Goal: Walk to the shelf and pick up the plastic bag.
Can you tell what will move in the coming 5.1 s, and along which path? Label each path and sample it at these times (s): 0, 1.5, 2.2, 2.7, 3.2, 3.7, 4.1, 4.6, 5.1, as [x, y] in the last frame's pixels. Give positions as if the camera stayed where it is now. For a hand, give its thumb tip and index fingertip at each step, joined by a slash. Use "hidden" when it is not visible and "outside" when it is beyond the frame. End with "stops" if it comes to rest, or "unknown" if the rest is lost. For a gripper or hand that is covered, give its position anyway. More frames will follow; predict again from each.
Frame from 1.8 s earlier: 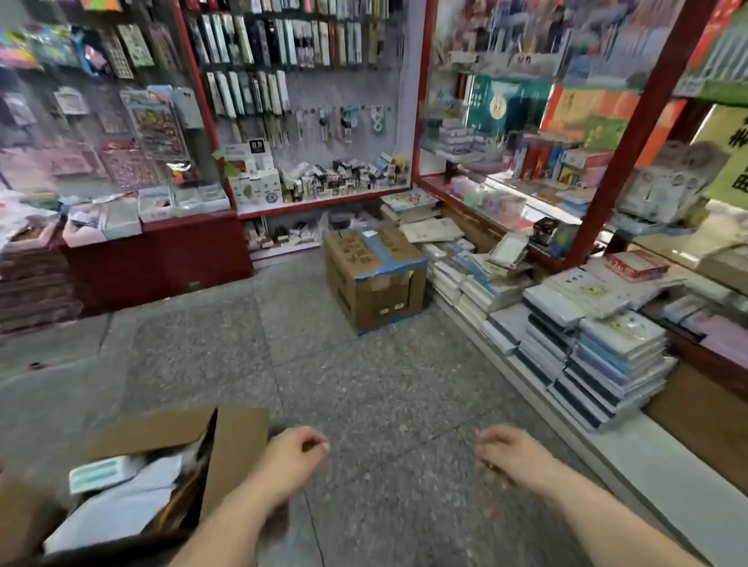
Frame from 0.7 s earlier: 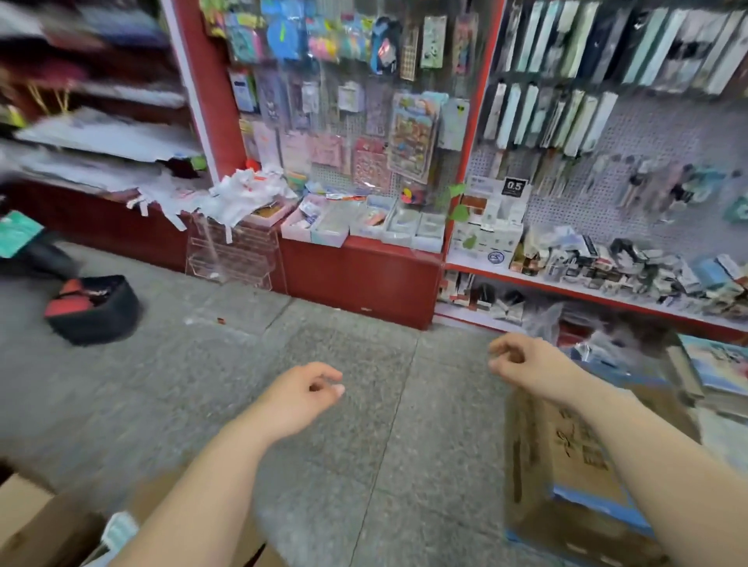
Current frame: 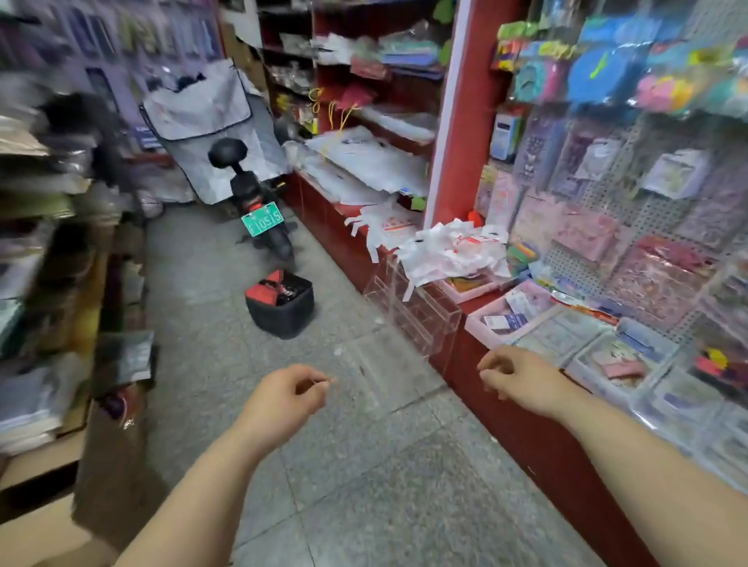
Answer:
left hand: [326, 383]/[332, 383] [280, 161]/[278, 158] [336, 164]/[338, 168] [361, 191]/[362, 195] [367, 222]/[370, 225] [358, 217]/[361, 218] [338, 206]/[358, 212] unknown
right hand: [480, 375]/[478, 376] [319, 158]/[315, 157] [363, 169]/[361, 170] [379, 195]/[378, 194] [386, 222]/[385, 221] [375, 226]/[381, 226] [361, 225]/[370, 224] [365, 221]/[374, 220] [370, 217]/[370, 218]

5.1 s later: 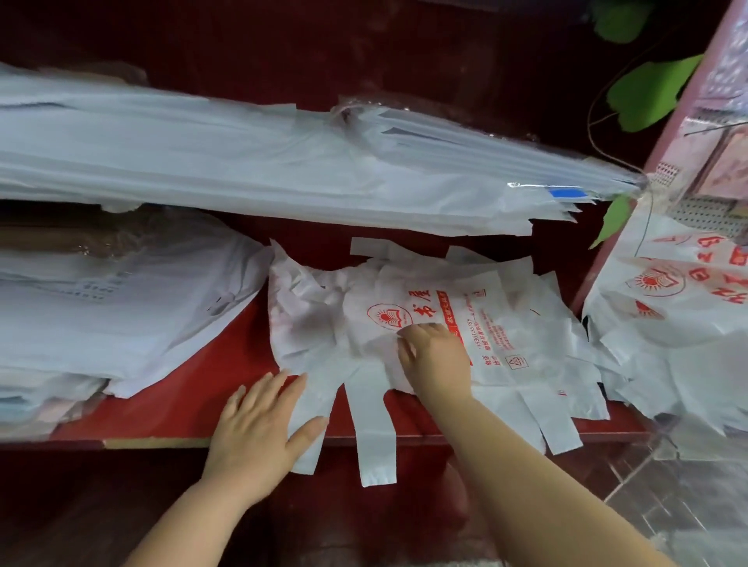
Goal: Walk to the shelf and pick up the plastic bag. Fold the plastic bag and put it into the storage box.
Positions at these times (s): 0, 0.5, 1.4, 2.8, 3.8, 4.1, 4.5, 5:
white plastic bag with red print: [430, 318] [439, 352] [395, 407] [369, 361] [368, 378] [365, 385] [370, 389] [364, 378]
left hand: [324, 415]/[308, 366] [450, 471]/[429, 421] [265, 334]/[278, 339] [303, 288]/[309, 272] [293, 354]/[294, 302] [292, 299]/[294, 284] [318, 328]/[319, 325] [302, 299]/[315, 290]
right hand: [402, 347]/[400, 350] [429, 426]/[418, 426] [422, 347]/[420, 336] [466, 317]/[451, 308] [443, 331]/[448, 341] [448, 361]/[450, 359] [455, 312]/[455, 323] [455, 326]/[464, 327]

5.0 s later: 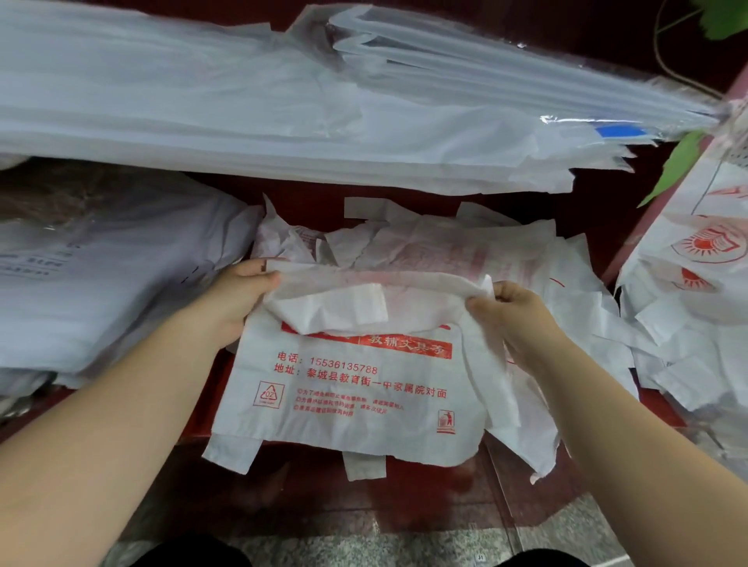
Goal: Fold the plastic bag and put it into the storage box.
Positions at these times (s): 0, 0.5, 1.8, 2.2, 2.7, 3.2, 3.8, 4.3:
white plastic bag with red print: [360, 357] [377, 362] [363, 370] [333, 380] [354, 380] [354, 380] [355, 378] [346, 374]
left hand: [283, 271]/[298, 259] [328, 341]/[328, 285] [319, 322]/[312, 285] [308, 321]/[315, 286] [305, 323]/[313, 287] [306, 322]/[316, 284] [310, 318]/[317, 285] [304, 307]/[314, 279]
right hand: [464, 302]/[475, 304] [464, 318]/[490, 291] [450, 325]/[476, 325] [338, 341]/[354, 302] [438, 321]/[440, 301] [446, 310]/[436, 292] [481, 299]/[459, 295] [392, 357]/[397, 318]

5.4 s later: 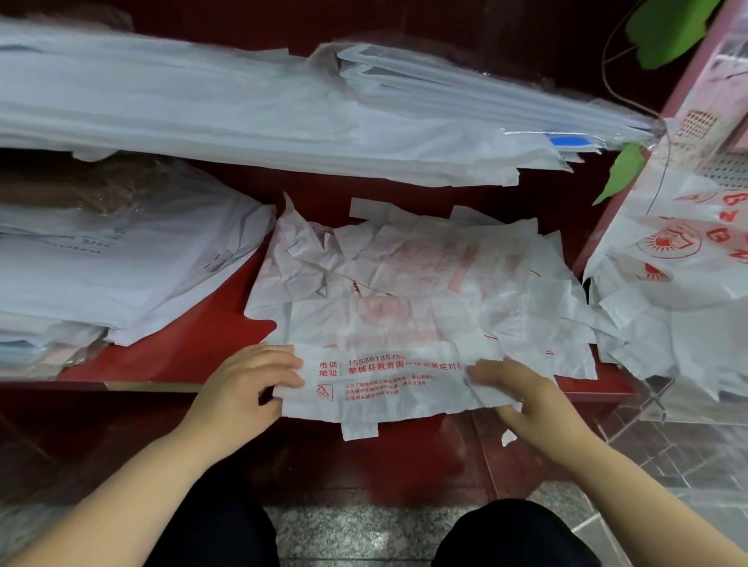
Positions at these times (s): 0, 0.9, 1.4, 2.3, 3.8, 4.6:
white plastic bag with red print: [383, 357] [380, 346] [368, 336] [368, 331] [359, 329] [379, 336]
left hand: [274, 407]/[305, 390] [292, 344]/[289, 361] [287, 325]/[277, 309] [355, 339]/[353, 301] [310, 382]/[320, 366] [345, 373]/[344, 377]
right hand: [478, 397]/[457, 381] [477, 325]/[487, 340] [455, 305]/[462, 323] [394, 304]/[398, 298] [422, 335]/[417, 350] [433, 317]/[419, 308]

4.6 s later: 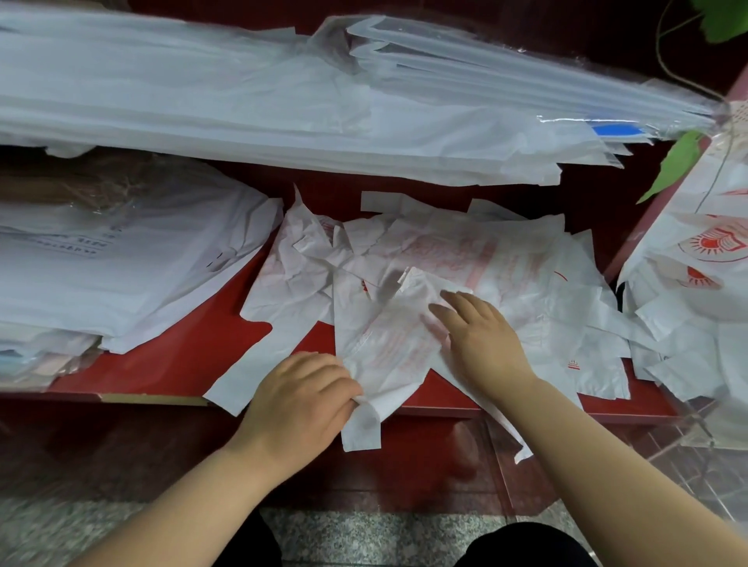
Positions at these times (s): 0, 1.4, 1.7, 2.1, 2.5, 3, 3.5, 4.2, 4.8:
white plastic bag with red print: [392, 347] [441, 333] [444, 333] [443, 340] [432, 334] [437, 354] [428, 343] [428, 342] [427, 316]
left hand: [353, 391]/[352, 393] [408, 365]/[402, 315] [449, 428]/[446, 338] [420, 354]/[424, 331] [410, 327]/[391, 284] [444, 416]/[444, 330] [398, 329]/[385, 305] [412, 342]/[429, 317] [413, 336]/[401, 274]
right hand: [450, 326]/[435, 314] [470, 370]/[468, 343] [441, 414]/[442, 378] [470, 361]/[464, 364] [470, 338]/[469, 314] [448, 404]/[434, 341] [455, 341]/[460, 323] [426, 359]/[423, 328] [453, 314]/[452, 326]

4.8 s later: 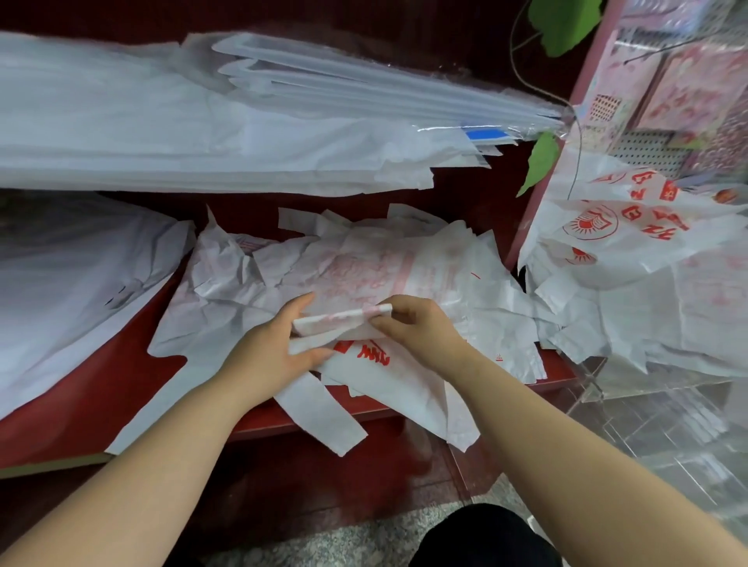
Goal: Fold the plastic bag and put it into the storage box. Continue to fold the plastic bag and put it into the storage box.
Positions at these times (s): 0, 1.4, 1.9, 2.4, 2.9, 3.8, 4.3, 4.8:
white plastic bag with red print: [341, 324] [620, 443] [602, 472] [612, 474] [624, 462] [624, 462] [624, 462] hidden
white plastic bag with red print: [376, 271] [376, 271] [376, 271] [376, 271] [376, 271] [370, 279] [349, 283] [344, 333]
left hand: [336, 345]/[319, 285] [601, 460]/[591, 382] [597, 467]/[595, 386] [598, 468]/[594, 386] [587, 436]/[596, 386] [307, 367]/[286, 322] [262, 346]/[268, 337] [236, 319]/[245, 329]
right hand: [371, 317]/[372, 329] [632, 418]/[603, 410] [612, 445]/[581, 442] [618, 456]/[591, 441] [680, 431]/[644, 407] [400, 316]/[398, 311] [401, 312]/[397, 318] [371, 352]/[367, 345]

